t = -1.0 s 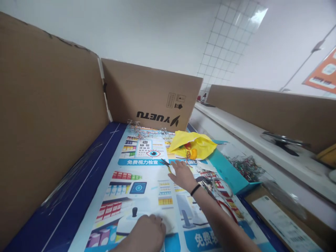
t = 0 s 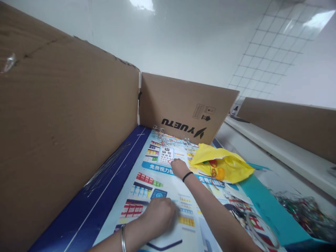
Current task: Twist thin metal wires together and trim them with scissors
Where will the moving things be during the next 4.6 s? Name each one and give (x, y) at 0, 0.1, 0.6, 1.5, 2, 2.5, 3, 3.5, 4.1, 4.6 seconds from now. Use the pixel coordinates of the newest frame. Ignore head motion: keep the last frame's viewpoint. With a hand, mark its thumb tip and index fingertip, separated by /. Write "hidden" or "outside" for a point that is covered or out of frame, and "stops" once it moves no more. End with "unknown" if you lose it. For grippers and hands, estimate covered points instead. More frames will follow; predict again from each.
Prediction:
left hand: (169, 214)/(170, 215) (169, 210)/(170, 212) (169, 204)/(169, 206) (147, 171)/(150, 169) (150, 171)/(151, 173) (143, 169)/(143, 170) (147, 169)/(146, 171) (150, 171)/(149, 168) (149, 172)/(151, 172) (149, 172)/(149, 174)
right hand: (174, 166)/(173, 167) (174, 165)/(171, 166) (178, 192)/(176, 193) (182, 194)/(175, 193) stops

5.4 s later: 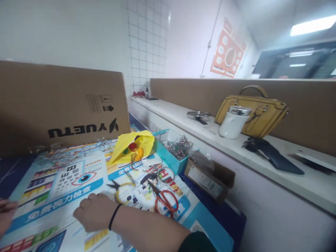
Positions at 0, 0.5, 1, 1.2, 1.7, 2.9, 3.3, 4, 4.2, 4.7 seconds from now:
thin silver wire: hidden hidden hidden hidden (72, 226) (72, 216) (66, 207) (62, 213) (60, 215) (75, 208)

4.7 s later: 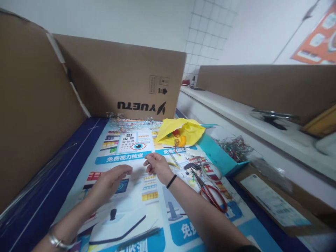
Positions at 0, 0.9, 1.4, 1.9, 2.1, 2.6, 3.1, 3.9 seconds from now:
yellow-handled pliers: (171, 164) (163, 163) (158, 163) (154, 157) (143, 164) (143, 165) (143, 165) (138, 180)
thin silver wire: (139, 167) (137, 172) (132, 165) (128, 160) (129, 161) (128, 163) (128, 163) (129, 171)
left hand: (125, 175)/(131, 171) (127, 178)/(135, 178) (124, 165)/(124, 168) (119, 163)/(124, 161) (122, 165)/(127, 163) (125, 167)/(130, 165) (126, 167)/(130, 165) (121, 175)/(130, 171)
right hand: (146, 156)/(146, 159) (159, 160)/(161, 157) (162, 169)/(162, 163) (154, 160)/(155, 160) (142, 164)/(145, 167) (140, 167)/(141, 168) (140, 166)/(142, 170) (140, 177)/(140, 189)

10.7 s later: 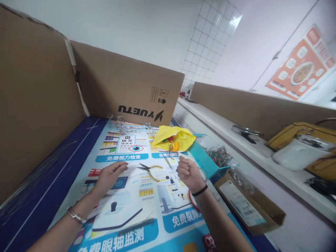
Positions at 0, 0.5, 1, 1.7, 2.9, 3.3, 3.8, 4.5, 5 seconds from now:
thin silver wire: (131, 165) (125, 159) (131, 160) (128, 161) (141, 175) (137, 170) stops
small metal rod tool: (180, 160) (144, 168) (143, 166) (143, 168) (143, 175) (145, 171) stops
left hand: (126, 165)/(127, 164) (118, 159)/(121, 160) (126, 162)/(128, 165) (123, 161)/(125, 162) (136, 179)/(140, 180) (131, 174)/(136, 173) (132, 175)/(136, 176) stops
right hand: (182, 160)/(185, 162) (145, 162)/(142, 161) (147, 159)/(143, 158) (140, 168)/(142, 172) (142, 166)/(143, 172) (145, 165)/(141, 163) (145, 165)/(142, 165) stops

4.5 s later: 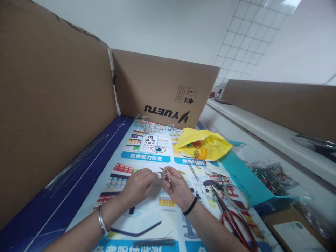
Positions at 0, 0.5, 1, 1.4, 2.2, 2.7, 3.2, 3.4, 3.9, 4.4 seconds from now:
thin silver wire: (160, 176) (160, 176) (160, 176) (160, 176) (160, 177) (161, 178) (161, 178) (161, 178) (155, 169) (159, 173)
left hand: (153, 179)/(157, 182) (153, 179)/(156, 182) (153, 179)/(156, 182) (153, 179)/(158, 180) (154, 182)/(158, 182) (155, 183)/(157, 185) (154, 182)/(156, 186) (155, 182)/(156, 186) (147, 163)/(152, 160) (156, 175)/(159, 177)

